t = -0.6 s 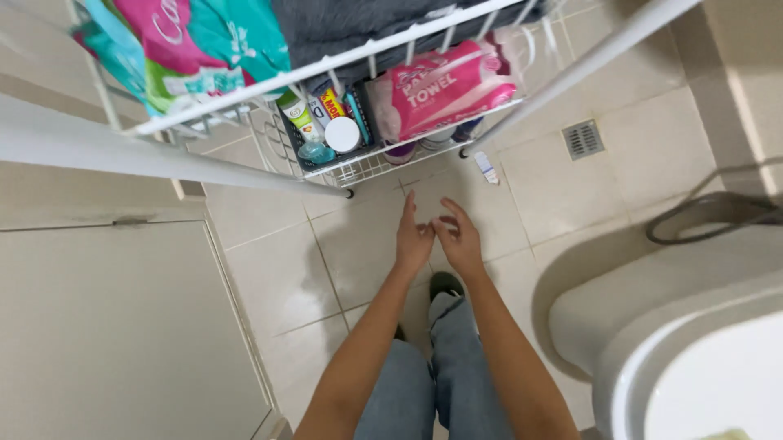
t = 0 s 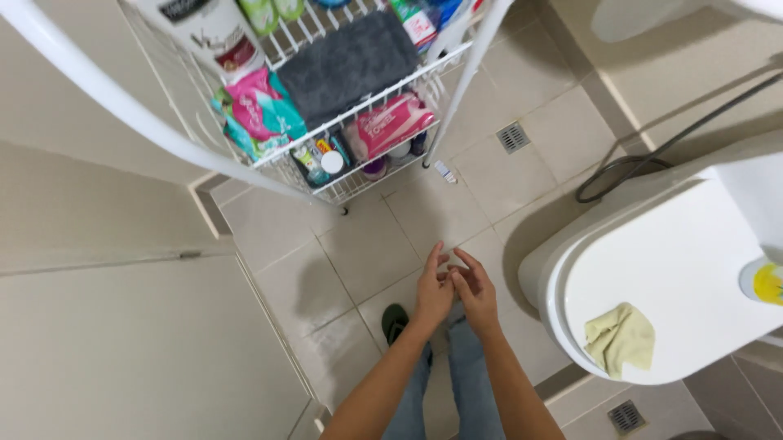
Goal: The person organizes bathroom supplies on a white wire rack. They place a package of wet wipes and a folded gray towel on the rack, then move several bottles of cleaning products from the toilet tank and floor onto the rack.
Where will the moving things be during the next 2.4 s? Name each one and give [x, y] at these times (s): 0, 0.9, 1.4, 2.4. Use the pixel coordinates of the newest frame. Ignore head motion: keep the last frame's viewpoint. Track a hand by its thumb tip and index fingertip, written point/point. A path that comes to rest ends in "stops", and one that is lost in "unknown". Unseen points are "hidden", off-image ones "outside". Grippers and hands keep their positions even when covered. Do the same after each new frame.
left hand: [454, 271]/[440, 242] outside outside outside
right hand: [450, 276]/[454, 252] outside outside outside

